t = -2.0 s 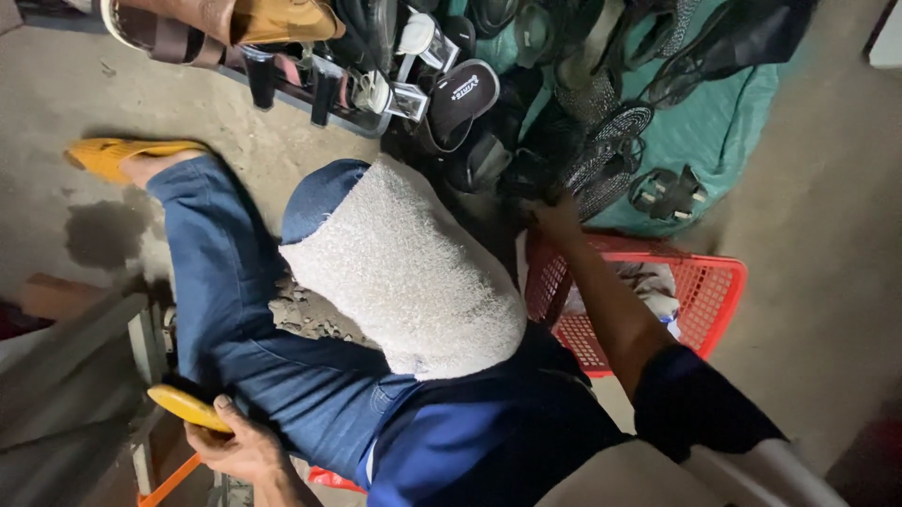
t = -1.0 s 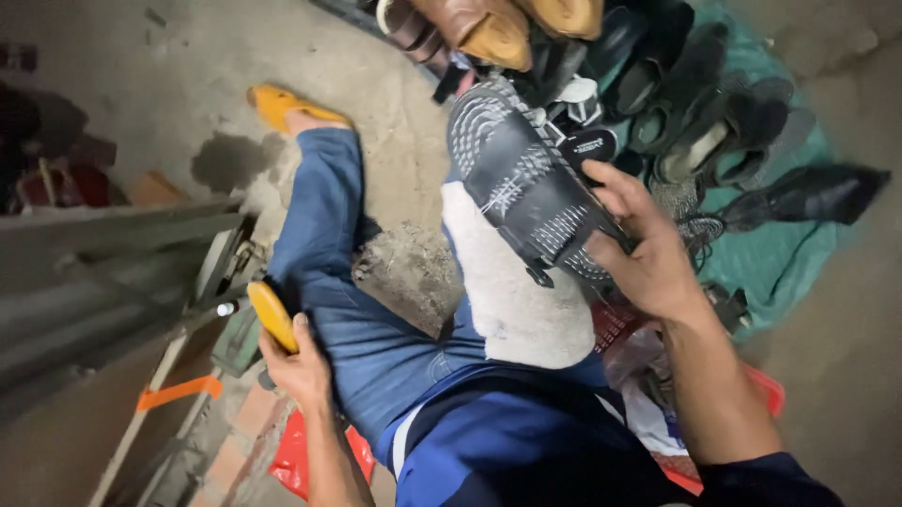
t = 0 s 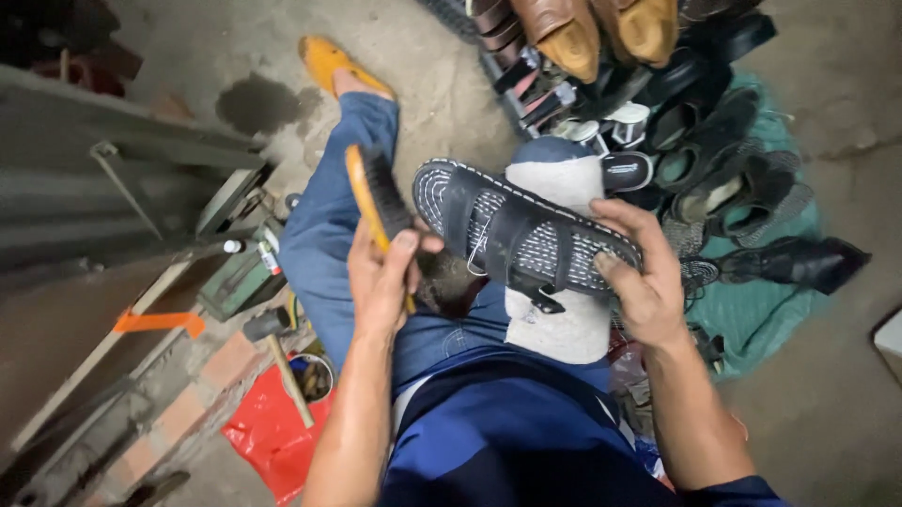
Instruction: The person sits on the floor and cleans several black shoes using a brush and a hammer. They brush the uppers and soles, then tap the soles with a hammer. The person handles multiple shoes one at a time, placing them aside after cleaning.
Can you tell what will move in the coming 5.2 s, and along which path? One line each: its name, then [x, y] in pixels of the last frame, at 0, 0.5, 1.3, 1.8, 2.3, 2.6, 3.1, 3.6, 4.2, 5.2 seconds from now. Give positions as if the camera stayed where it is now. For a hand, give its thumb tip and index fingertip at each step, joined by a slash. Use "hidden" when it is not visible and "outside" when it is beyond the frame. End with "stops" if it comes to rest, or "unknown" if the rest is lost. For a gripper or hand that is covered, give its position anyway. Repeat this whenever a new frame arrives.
yellow wooden shoe brush: [381, 218] [377, 230] [275, 214] [328, 206] [340, 201] [285, 259] [284, 243] [281, 239] [277, 246] [350, 200]
black multi-strap sandal with loose thread: [524, 232] [503, 260] [374, 265] [505, 250] [809, 238] [616, 298] [634, 281] stops
black slide sandal with white stitching: [672, 278] [672, 278] [672, 278] [672, 278] [672, 278] [672, 278] [675, 279] [667, 289] [718, 304] [542, 243]
left hand: [409, 227]/[403, 214] [414, 238]/[405, 243] [347, 238]/[338, 226] [392, 227]/[371, 203] [387, 211]/[385, 223] [322, 260]/[313, 259] [316, 258]/[314, 270] [314, 254]/[310, 261] [310, 257]/[308, 272] [347, 222]/[335, 199]
right hand: [598, 264]/[598, 204] [606, 239]/[563, 191] [834, 195]/[825, 201] [544, 337]/[541, 241] [809, 294]/[834, 251] [609, 296]/[605, 288] [661, 262]/[657, 258] [646, 274]/[650, 273] [723, 289]/[738, 291] [582, 247]/[601, 262]

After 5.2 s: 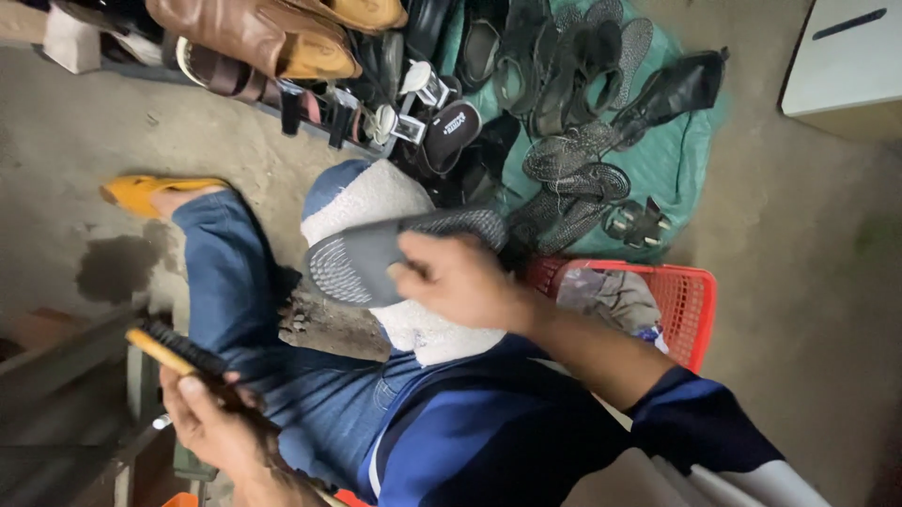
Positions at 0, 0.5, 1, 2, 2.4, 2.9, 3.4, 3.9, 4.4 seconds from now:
yellow wooden shoe brush: [180, 356] [363, 310] [353, 294] [281, 257] [314, 267] [342, 283] [346, 292] [357, 293] [315, 287]
black slide sandal with white stitching: [402, 256] [386, 261] [373, 264] [353, 272] [361, 269] [395, 262] [317, 259] [323, 257] [345, 265]
left hand: [186, 382]/[168, 362] [377, 342]/[334, 304] [376, 322]/[328, 292] [307, 282]/[249, 254] [340, 295]/[285, 263] [361, 318]/[308, 280] [363, 325]/[311, 295] [364, 332]/[326, 296] [337, 332]/[281, 292]
right hand: [395, 273]/[419, 276] [374, 235]/[325, 247] [388, 221]/[336, 253] [391, 223]/[323, 230] [392, 307]/[371, 284] [443, 296]/[438, 275] [391, 286]/[374, 253] [407, 281]/[396, 260] [410, 283]/[389, 247]

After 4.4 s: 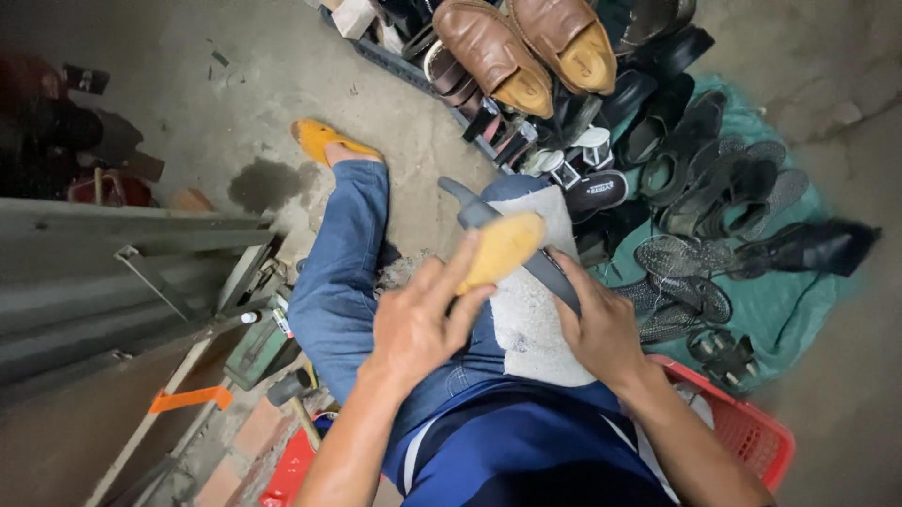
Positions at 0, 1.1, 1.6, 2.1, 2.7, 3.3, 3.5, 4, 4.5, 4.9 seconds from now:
yellow wooden shoe brush: [499, 251] [476, 250] [547, 305] [535, 293] [478, 251] [462, 263] [500, 290] [474, 280] [449, 234] [475, 252]
black slide sandal with white stitching: [513, 248] [521, 232] [524, 224] [522, 225] [542, 245] [528, 246] [530, 243] [538, 260] [535, 257] [530, 261]
left hand: [493, 295]/[476, 242] [484, 282]/[449, 233] [533, 337]/[521, 294] [524, 327]/[514, 283] [477, 280]/[453, 233] [468, 300]/[438, 254] [496, 324]/[473, 278] [473, 314]/[450, 266] [450, 264]/[433, 227] [474, 283]/[449, 233]
right hand: [555, 288]/[554, 250] [553, 267]/[524, 269] [584, 280]/[566, 282] [578, 281]/[565, 267] [582, 284]/[570, 257] [574, 283]/[556, 257] [579, 281]/[559, 251] [585, 293]/[572, 261] [574, 300]/[574, 267] [575, 309]/[567, 271]

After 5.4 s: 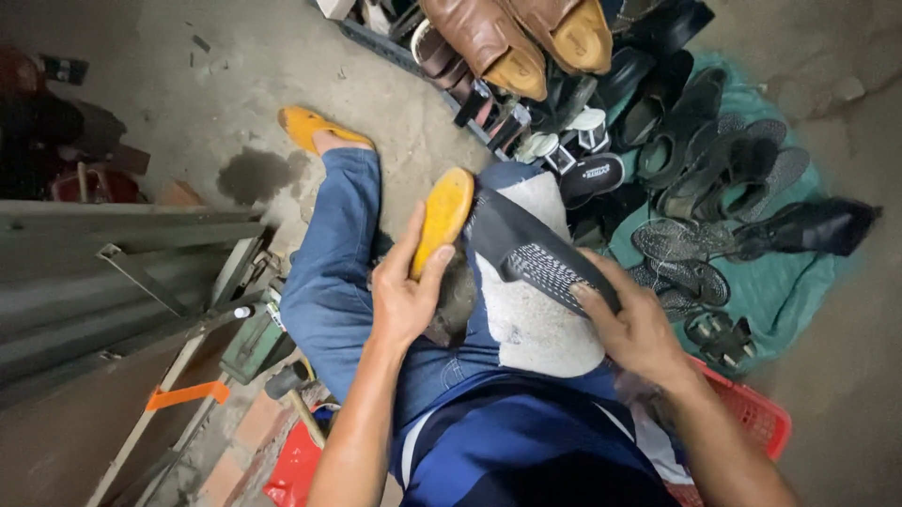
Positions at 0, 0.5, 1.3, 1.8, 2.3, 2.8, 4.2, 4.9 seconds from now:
yellow wooden shoe brush: [443, 220] [442, 228] [424, 175] [486, 255] [505, 285] [486, 290] [444, 241] [461, 234]
black slide sandal with white stitching: [533, 253] [539, 245] [537, 242] [519, 227] [534, 222] [510, 211] [495, 245] [520, 258]
left hand: [449, 251]/[421, 206] [449, 257]/[423, 218] [435, 208]/[402, 165] [488, 294]/[461, 246] [502, 321]/[486, 267] [476, 306]/[475, 273] [445, 287]/[409, 232] [463, 278]/[431, 224]
right hand: [580, 294]/[577, 251] [581, 269]/[571, 240] [580, 269]/[572, 239] [561, 270]/[552, 242] [572, 280]/[565, 249] [542, 288]/[551, 237] [528, 293]/[511, 248] [558, 295]/[541, 252]

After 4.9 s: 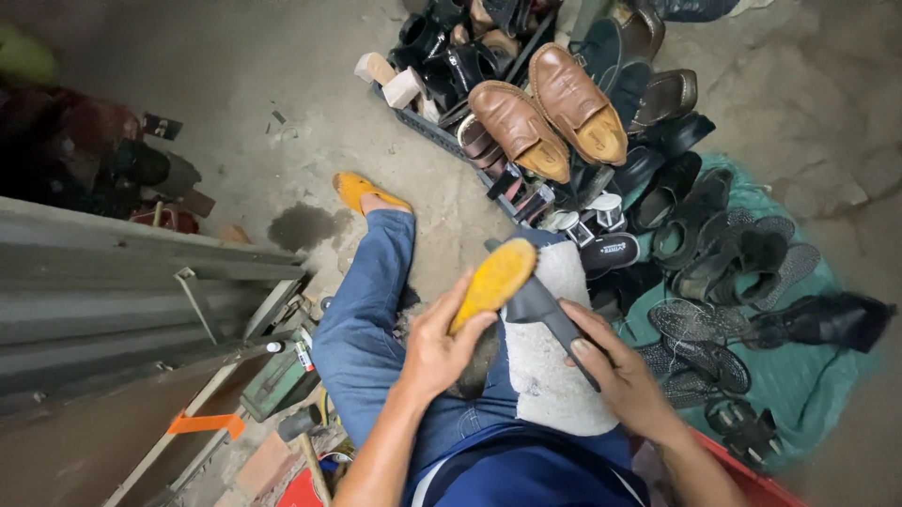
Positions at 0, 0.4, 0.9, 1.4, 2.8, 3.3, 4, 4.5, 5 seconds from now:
yellow wooden shoe brush: [495, 282] [487, 272] [504, 277] [492, 271] [407, 316] [376, 338] [373, 336] [349, 356] [320, 378]
black slide sandal with white stitching: [544, 310] [562, 311] [567, 313] [568, 310] [537, 284] [530, 294] [645, 311] [621, 333] [583, 326]
left hand: [493, 320]/[469, 270] [492, 304]/[464, 263] [500, 310]/[482, 268] [495, 306]/[467, 261] [414, 342]/[390, 311] [378, 359]/[363, 340] [375, 360]/[361, 343] [358, 388]/[345, 373] [334, 417]/[324, 396]
right hand: [577, 346]/[563, 307] [608, 320]/[577, 296] [615, 317]/[578, 299] [616, 315]/[573, 315] [544, 287]/[540, 271] [543, 287]/[529, 270] [679, 306]/[638, 312] [639, 338]/[610, 352] [600, 343]/[613, 360]

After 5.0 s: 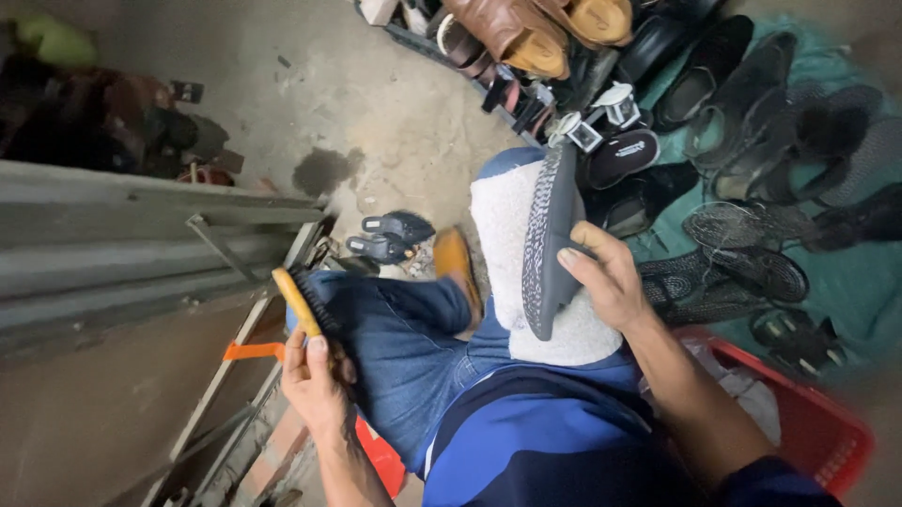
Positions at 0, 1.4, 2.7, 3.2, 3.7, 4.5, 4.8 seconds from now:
yellow wooden shoe brush: [302, 306] [347, 214] [284, 305] [378, 352] [409, 322] [418, 315] [431, 329]
black multi-strap sandal with loose thread: hidden [695, 256] [705, 243] [722, 147] [533, 186] [626, 161] [635, 228]
black slide sandal with white stitching: [550, 237] [752, 206] hidden hidden hidden hidden hidden
left hand: [315, 339]/[310, 322] [354, 242]/[359, 249] [302, 321]/[293, 321] [387, 361]/[396, 368] [419, 340]/[424, 338] [431, 347]/[430, 340] [440, 365]/[439, 369]
right hand: [565, 253]/[582, 270] [711, 251]/[732, 238] [724, 235]/[732, 239] [780, 137]/[759, 131] [569, 184]/[559, 183] [669, 160]/[656, 149] [661, 209]/[636, 204]

